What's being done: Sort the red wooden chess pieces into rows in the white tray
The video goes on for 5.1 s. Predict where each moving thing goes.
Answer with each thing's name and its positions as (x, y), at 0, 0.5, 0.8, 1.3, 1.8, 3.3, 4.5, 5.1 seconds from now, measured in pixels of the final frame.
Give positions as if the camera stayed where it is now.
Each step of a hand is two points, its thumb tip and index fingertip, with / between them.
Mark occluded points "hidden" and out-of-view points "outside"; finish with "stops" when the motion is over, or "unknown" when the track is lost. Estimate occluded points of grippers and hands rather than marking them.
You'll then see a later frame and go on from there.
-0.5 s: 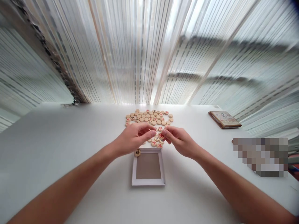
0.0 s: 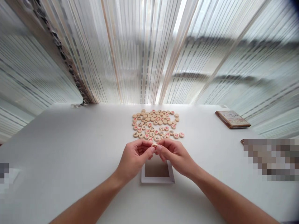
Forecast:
round wooden chess piece with red 帥 character: (155, 147) (158, 155) (158, 158) (158, 157) (159, 156) (159, 156) (157, 151) (157, 153)
left hand: (159, 147)/(157, 148) (160, 153)/(161, 154) (159, 157)/(163, 153) (161, 161)/(164, 149) (160, 161)/(163, 150) (159, 161)/(165, 148) (156, 156)/(156, 149) (157, 156)/(158, 149)
right hand: (156, 143)/(156, 153) (154, 156)/(160, 161) (154, 155)/(161, 161) (154, 158)/(160, 160) (155, 165)/(159, 159) (154, 163)/(159, 158) (159, 157)/(155, 147) (157, 153)/(152, 151)

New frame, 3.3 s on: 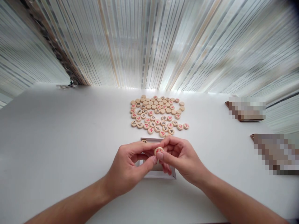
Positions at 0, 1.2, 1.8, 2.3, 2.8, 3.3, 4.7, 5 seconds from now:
round wooden chess piece with red 帥 character: (159, 152) (157, 146) (157, 148) (157, 148) (158, 147) (159, 148) (159, 153) (160, 154)
left hand: (159, 158)/(168, 143) (155, 152)/(156, 143) (157, 152)/(158, 143) (157, 153)/(158, 142) (157, 150)/(160, 142) (157, 152)/(162, 143) (160, 161)/(165, 147) (162, 162)/(168, 147)
right hand: (153, 162)/(159, 154) (159, 153)/(156, 141) (157, 149)/(150, 146) (157, 155)/(156, 142) (157, 153)/(157, 146) (159, 150)/(158, 152) (157, 164)/(160, 156) (155, 163)/(162, 159)

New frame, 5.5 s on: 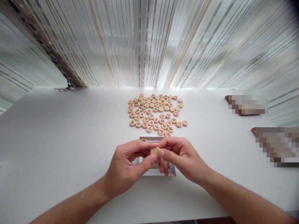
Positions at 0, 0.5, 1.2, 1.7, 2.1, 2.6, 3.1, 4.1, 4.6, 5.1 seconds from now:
round wooden chess piece with red 帥 character: (156, 152) (154, 149) (155, 154) (153, 150) (148, 143) (144, 142) stops
left hand: (156, 156)/(161, 147) (151, 146)/(154, 138) (154, 152)/(156, 140) (146, 148)/(146, 135) (137, 133)/(139, 133) (138, 136)/(141, 136) (139, 135)/(141, 136) (136, 130)/(136, 132) (134, 129)/(136, 130) (128, 122)/(130, 122)
right hand: (154, 157)/(156, 157) (153, 154)/(149, 145) (156, 156)/(149, 150) (155, 154)/(150, 147) (150, 147)/(146, 144) (145, 144)/(142, 143) (145, 143)/(143, 144) (148, 145)/(143, 143) (158, 132)/(154, 132) (161, 94)/(163, 90)

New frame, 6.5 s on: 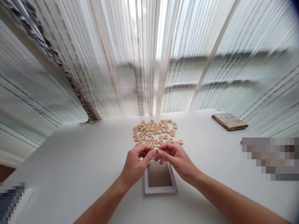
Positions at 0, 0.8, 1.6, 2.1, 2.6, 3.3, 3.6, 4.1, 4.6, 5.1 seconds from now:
round wooden chess piece with black 士 character: (156, 152) (154, 161) (154, 162) (155, 161) (157, 161) (156, 162) (159, 163) (157, 165) (156, 161) (156, 160)
left hand: (155, 152)/(155, 153) (154, 162)/(156, 162) (153, 162)/(158, 158) (155, 165)/(159, 155) (157, 167)/(158, 157) (156, 168)/(159, 157) (156, 169)/(161, 158) (157, 170)/(161, 159) (154, 164)/(157, 156) (155, 165)/(155, 157)
right hand: (156, 152)/(155, 152) (153, 160)/(153, 160) (152, 160)/(153, 163) (155, 159)/(151, 156) (154, 168)/(152, 156) (156, 161)/(151, 158) (155, 174)/(157, 164) (155, 164)/(154, 165) (156, 164)/(153, 157) (157, 164)/(155, 155)

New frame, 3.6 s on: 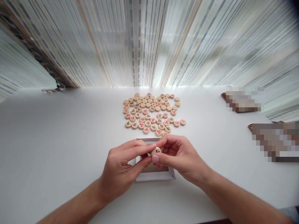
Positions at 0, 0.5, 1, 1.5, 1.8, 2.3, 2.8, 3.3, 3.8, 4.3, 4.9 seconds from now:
round wooden chess piece with black 士 character: (156, 152) (154, 154) (153, 148) (153, 147) (153, 147) (153, 147) (153, 149) (158, 156) (156, 154) (157, 155) (154, 150)
left hand: (152, 157)/(162, 145) (153, 159)/(161, 148) (150, 151)/(155, 142) (151, 152)/(152, 142) (150, 151)/(153, 143) (151, 150)/(151, 143) (154, 158)/(156, 143) (157, 163)/(163, 152) (156, 162)/(162, 148) (156, 162)/(160, 149) (151, 154)/(153, 146)
right hand: (151, 168)/(154, 152) (152, 154)/(150, 154) (153, 153)/(150, 143) (155, 152)/(153, 140) (155, 149)/(150, 140) (153, 155)/(149, 140) (152, 155)/(153, 159) (150, 170)/(159, 160) (153, 158)/(156, 159) (152, 166)/(156, 157) (154, 156)/(152, 147)

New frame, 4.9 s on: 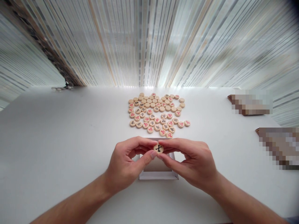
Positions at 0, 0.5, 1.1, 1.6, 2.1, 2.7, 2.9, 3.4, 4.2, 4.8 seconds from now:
round wooden chess piece with black 士 character: (159, 149) (154, 146) (151, 144) stops
left hand: (156, 153)/(158, 145) (139, 130)/(144, 132) (141, 132)/(145, 134) (141, 132)/(146, 135) (136, 128)/(141, 131) (125, 120)/(128, 123) (126, 121)/(129, 125) (127, 121)/(129, 126) stops
right hand: (158, 155)/(157, 146) (156, 148)/(154, 147) (153, 146)/(152, 146) (152, 145)/(152, 147) (170, 130)/(171, 138) (177, 104)/(177, 105) (172, 100)/(174, 98) (174, 101)/(174, 103) (172, 113)/(172, 117) (173, 123)/(174, 125)

